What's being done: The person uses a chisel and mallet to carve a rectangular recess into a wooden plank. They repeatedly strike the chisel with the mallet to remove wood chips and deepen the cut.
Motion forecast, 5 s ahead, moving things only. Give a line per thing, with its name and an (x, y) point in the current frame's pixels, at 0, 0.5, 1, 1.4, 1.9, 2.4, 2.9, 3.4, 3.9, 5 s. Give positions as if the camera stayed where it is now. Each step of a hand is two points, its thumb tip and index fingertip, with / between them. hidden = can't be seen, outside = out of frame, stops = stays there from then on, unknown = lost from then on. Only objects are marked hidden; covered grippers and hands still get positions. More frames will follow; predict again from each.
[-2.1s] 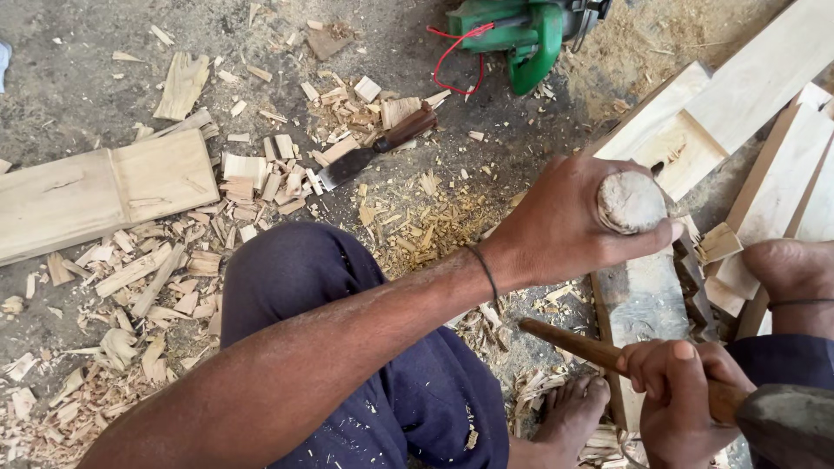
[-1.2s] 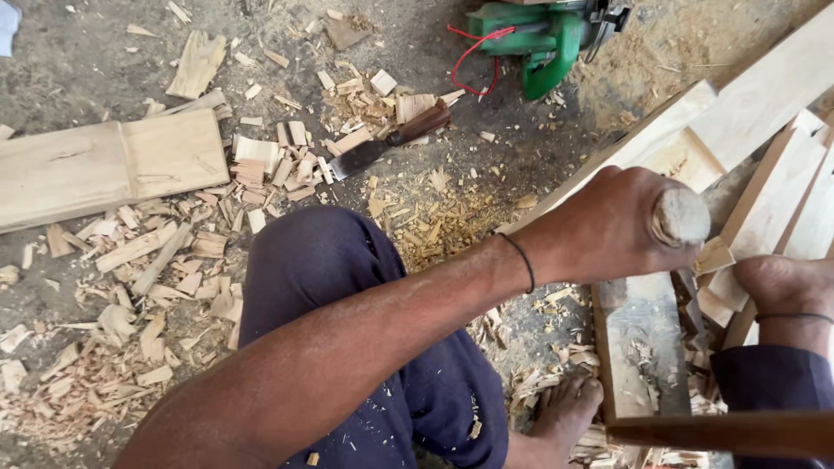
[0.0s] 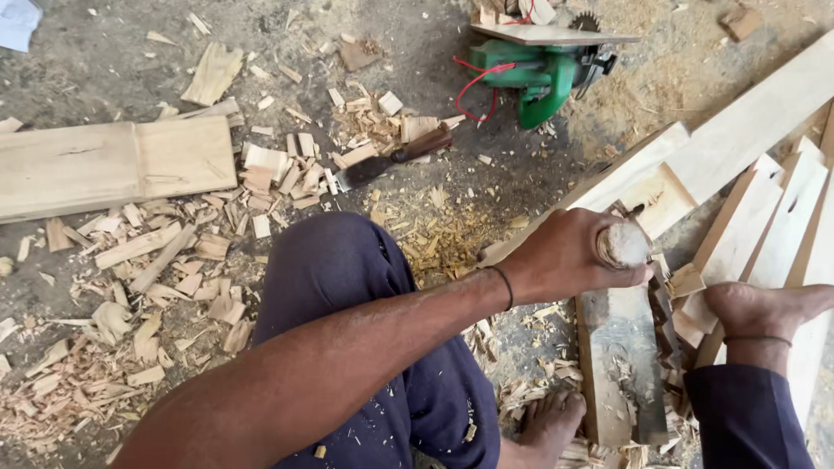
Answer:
chisel with worn round wooden handle: (619, 246) (615, 240) (544, 284) (615, 234) (617, 213) (615, 193) (614, 204) (663, 184) (655, 215) (611, 236)
adze-style hammer with wooden handle: hidden (722, 356) (680, 410) (673, 400) (675, 404) (679, 405) (679, 407) (725, 410) hidden (704, 296)
left hand: (641, 281)/(627, 253) (639, 261)/(632, 246) (570, 307)/(551, 296) (668, 250)/(637, 236) (660, 242)/(639, 232) (664, 228)/(639, 224) (651, 228)/(636, 225) (693, 208)/(680, 185) (679, 245)/(664, 216) (651, 274)/(640, 242)
right hand: (721, 317)/(713, 344) (717, 328)/(700, 363) (647, 368)/(639, 400) (653, 359)/(641, 391) (654, 360)/(638, 390) (657, 362)/(642, 391) (657, 359)/(646, 398) (719, 298)/(708, 336) (731, 263)/(722, 301) (702, 315)/(710, 350)

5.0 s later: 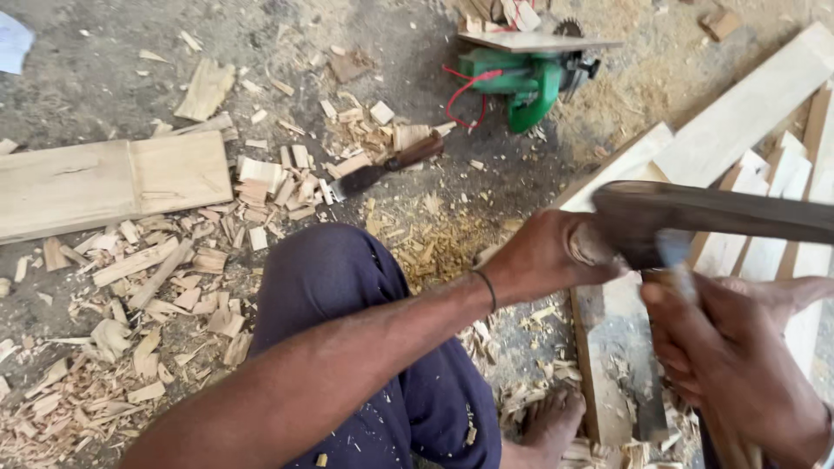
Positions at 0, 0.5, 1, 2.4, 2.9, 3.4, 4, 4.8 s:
chisel with worn round wooden handle: (588, 242) (592, 245) (624, 207) (593, 207) (586, 207) (594, 229) (605, 237) (639, 246)
adze-style hammer with wooden handle: (678, 297) (677, 290) (666, 381) (669, 412) (668, 412) (667, 412) (669, 412) (710, 402)
left hand: (624, 278)/(616, 247) (617, 276)/(614, 244) (648, 236)/(619, 230) (636, 236)/(620, 228) (631, 232)/(606, 235) (630, 250)/(613, 234) (637, 266)/(628, 242) (657, 276)/(651, 248)
right hand: (676, 315)/(685, 349) (670, 300)/(676, 330) (652, 342)/(631, 374) (647, 369)/(636, 401) (652, 370)/(643, 405) (652, 366)/(640, 402) (651, 367)/(638, 402) (711, 337)/(695, 374)

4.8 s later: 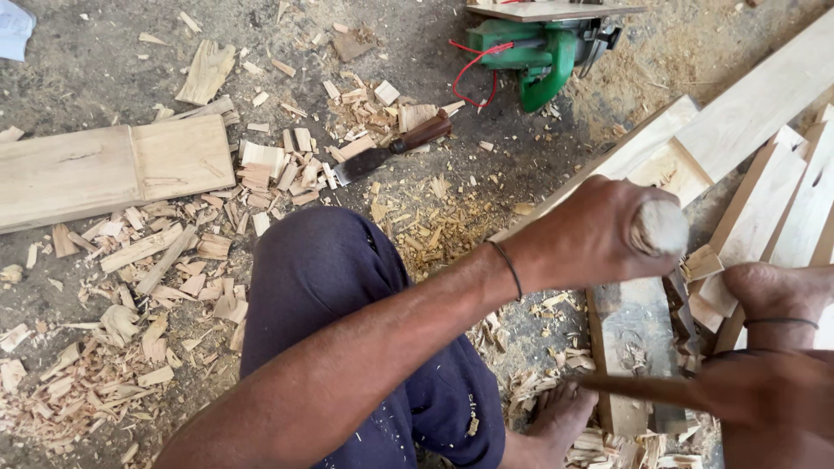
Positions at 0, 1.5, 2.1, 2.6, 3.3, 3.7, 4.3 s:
chisel with worn round wooden handle: (655, 229) (547, 229) (566, 212) (600, 177) (620, 151) (641, 166) (627, 192)
adze-style hammer with wooden handle: (730, 396) (652, 264) (602, 369) (695, 396) (685, 365) (786, 357) (794, 336)
left hand: (675, 262)/(670, 232) (605, 250)/(588, 240) (619, 244)/(581, 249) (661, 188)/(624, 204) (665, 173)/(644, 183) (673, 186)/(654, 182) (654, 208)/(643, 200)
right hand: (734, 327)/(715, 366) (659, 276)/(664, 289) outside/(829, 224) (670, 358)/(654, 386) (658, 324)/(658, 342) (723, 242)/(723, 275) (696, 254)/(704, 282)

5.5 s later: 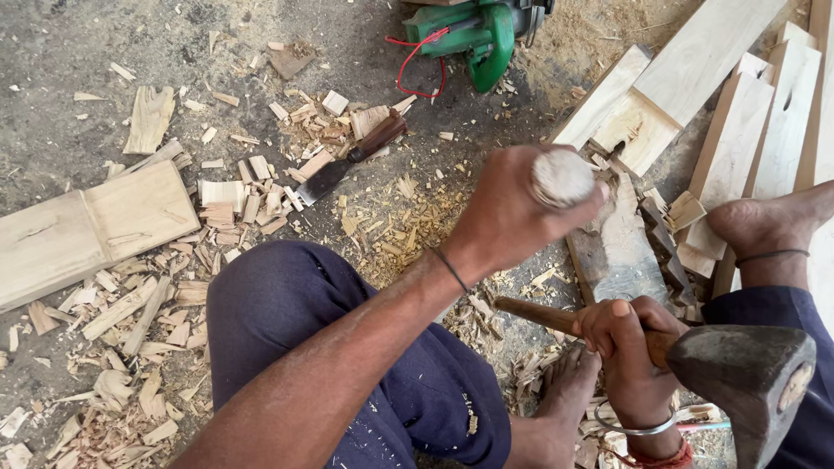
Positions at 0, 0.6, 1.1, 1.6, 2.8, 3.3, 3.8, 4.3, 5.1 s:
chisel with worn round wooden handle: (560, 180) (592, 201) (585, 182) (534, 156) (634, 101) (618, 112) (608, 117) (612, 134) (601, 140)
adze-style hammer with wooden handle: (658, 349) (745, 342) (677, 335) (656, 347) hidden (712, 198) (689, 196) (676, 294) (697, 337)
left hand: (602, 197)/(584, 200) (610, 229)/(603, 210) (618, 200)/(600, 192) (598, 165)/(563, 184) (659, 123)/(640, 121) (640, 139)/(627, 130) (630, 145)/(621, 127) (631, 144)/(613, 144) (621, 150)/(605, 162)
right hand: (619, 304)/(620, 339) (690, 250)/(694, 281) (647, 299)/(646, 316) (627, 304)/(627, 341) (674, 163)/(677, 201) (666, 175)/(680, 209) (653, 153)/(666, 187) (663, 252)/(662, 290) (677, 294)/(673, 329)

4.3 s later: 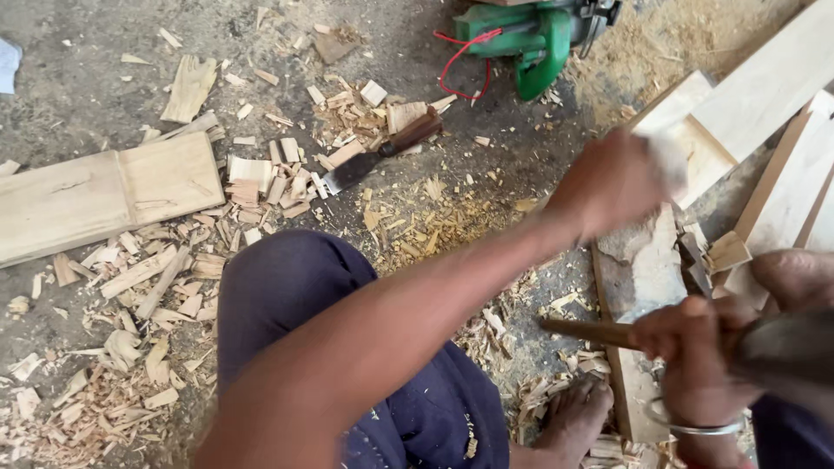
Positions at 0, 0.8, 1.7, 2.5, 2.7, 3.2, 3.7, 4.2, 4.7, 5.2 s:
chisel with worn round wooden handle: (661, 164) (648, 169) (660, 123) (659, 111) (681, 131) (664, 161) (657, 119) (654, 123) (651, 129) (653, 132)
adze-style hammer with wooden handle: (710, 348) (726, 395) (727, 413) (725, 408) (733, 415) (721, 414) (722, 417) (731, 405) (724, 398) (729, 416)
left hand: (681, 177)/(660, 175) (669, 183)/(649, 193) (678, 136)/(662, 152) (673, 128)/(659, 145) (680, 136)/(662, 153) (694, 153)/(670, 167) (668, 134)/(652, 149) (662, 138)/(646, 148) (656, 145)/(643, 152) (644, 157)/(630, 167)
right hand: (703, 300)/(695, 341) (710, 346)/(700, 382) (718, 359)/(706, 387) (722, 364)/(705, 388) (722, 368)/(706, 396) (723, 374)/(706, 397) (720, 373)/(702, 398) (729, 368)/(715, 396) (727, 368)/(709, 394) (730, 374)/(710, 401)

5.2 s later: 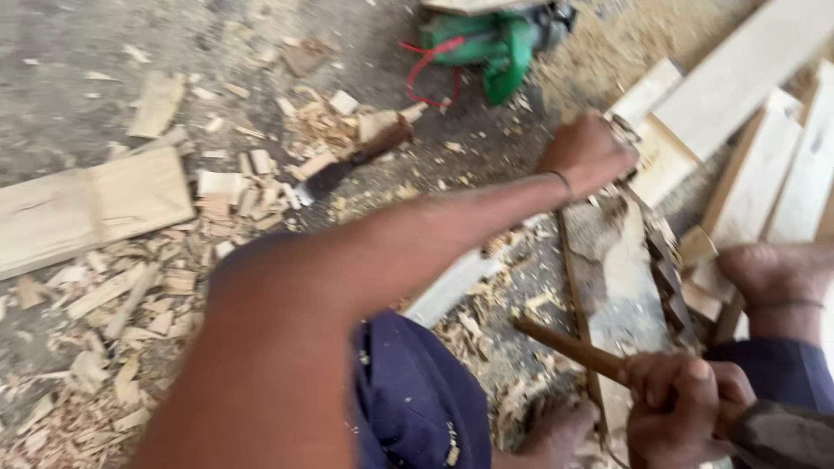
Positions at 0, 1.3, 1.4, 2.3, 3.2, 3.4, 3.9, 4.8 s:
chisel with worn round wooden handle: (618, 133) (623, 162) (653, 157) (637, 126) (633, 132) (647, 155) (643, 135) (621, 141)
adze-style hammer with wooden handle: (697, 406) (701, 410) (700, 408) (685, 392) (721, 211) (717, 234) (728, 359) (761, 265)
left hand: (611, 158)/(598, 168) (640, 174)/(632, 179) (663, 186)/(641, 193) (673, 152)/(656, 131) (661, 152)/(655, 150) (650, 187)/(629, 185) (643, 163)/(625, 170) (620, 169)/(608, 171)
right hand: (696, 365)/(679, 393) (705, 373)/(692, 396) (706, 369)/(686, 396) (717, 365)/(699, 386) (687, 188)/(696, 215) (688, 209)/(684, 231) (699, 232)/(694, 257) (707, 180)/(698, 181)

